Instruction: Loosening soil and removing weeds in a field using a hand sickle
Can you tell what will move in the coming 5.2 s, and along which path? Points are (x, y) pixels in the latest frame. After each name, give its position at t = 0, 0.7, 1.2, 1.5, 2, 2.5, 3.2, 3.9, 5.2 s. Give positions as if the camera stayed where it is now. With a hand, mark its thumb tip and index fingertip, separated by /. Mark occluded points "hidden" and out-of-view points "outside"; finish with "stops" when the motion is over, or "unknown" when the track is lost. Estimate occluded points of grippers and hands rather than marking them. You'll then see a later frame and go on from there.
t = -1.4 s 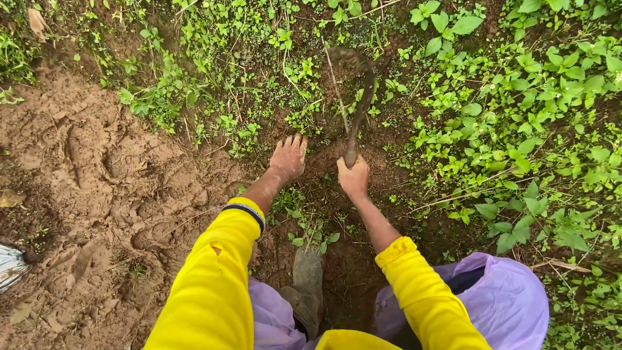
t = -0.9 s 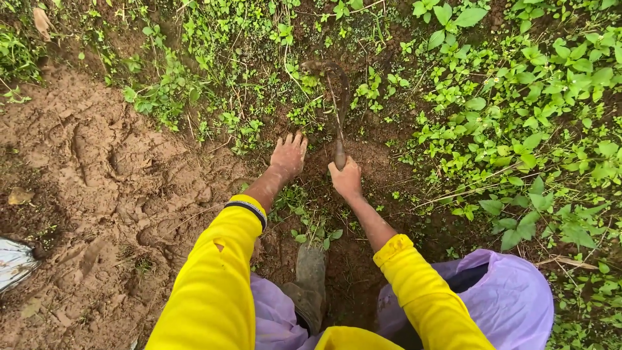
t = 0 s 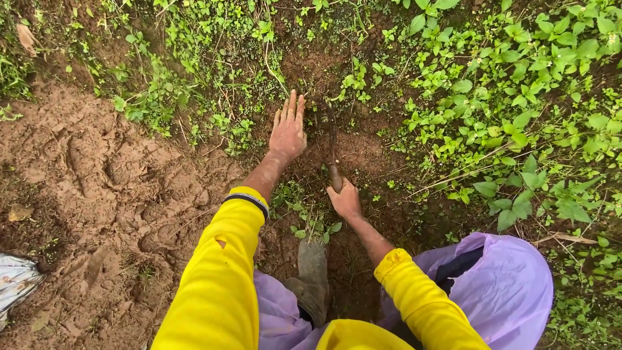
curved hand sickle with wooden handle: (333, 146) (329, 134) (357, 110) (327, 147) (325, 140) (347, 119) (354, 123) (323, 155) (334, 162)
left hand: (301, 132)/(301, 96) (299, 139)/(301, 106) (297, 144)/(300, 111) (299, 147)/(297, 113) (295, 152)/(289, 121) (289, 154)/(287, 126) (292, 157)/(288, 132) (292, 158)/(289, 140) (252, 164)/(249, 158)
right hand: (329, 191)/(333, 191) (325, 179)/(328, 176) (335, 156)/(338, 153) (323, 191)/(331, 183) (321, 186)/(328, 178) (327, 168)/(331, 166) (329, 172)/(331, 168) (321, 201)/(325, 194) (329, 207)/(343, 196)

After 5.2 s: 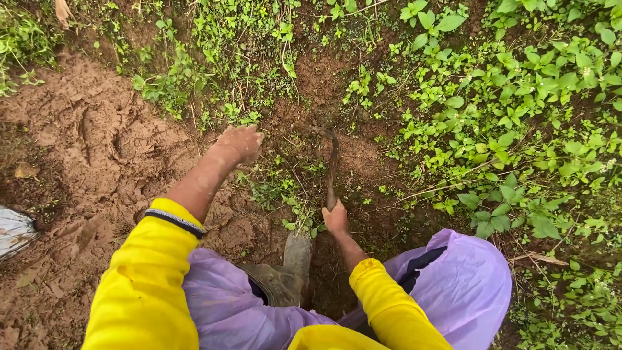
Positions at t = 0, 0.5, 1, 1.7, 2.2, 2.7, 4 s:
curved hand sickle with wooden handle: (332, 166) (354, 144) (320, 171) (318, 175) (312, 171) (313, 158) (347, 180)
left hand: (255, 151)/(253, 147) (285, 175)/(278, 159) (279, 180)/(264, 166) (272, 182)/(266, 163) (268, 183)/(265, 163) (264, 167)/(258, 136) (300, 182)/(287, 140)
right hand: (322, 208)/(337, 200) (329, 189)/(331, 188) (320, 212)/(326, 203) (329, 207)/(335, 194) (321, 202)/(327, 188) (348, 190)/(350, 180) (396, 206)/(397, 193)

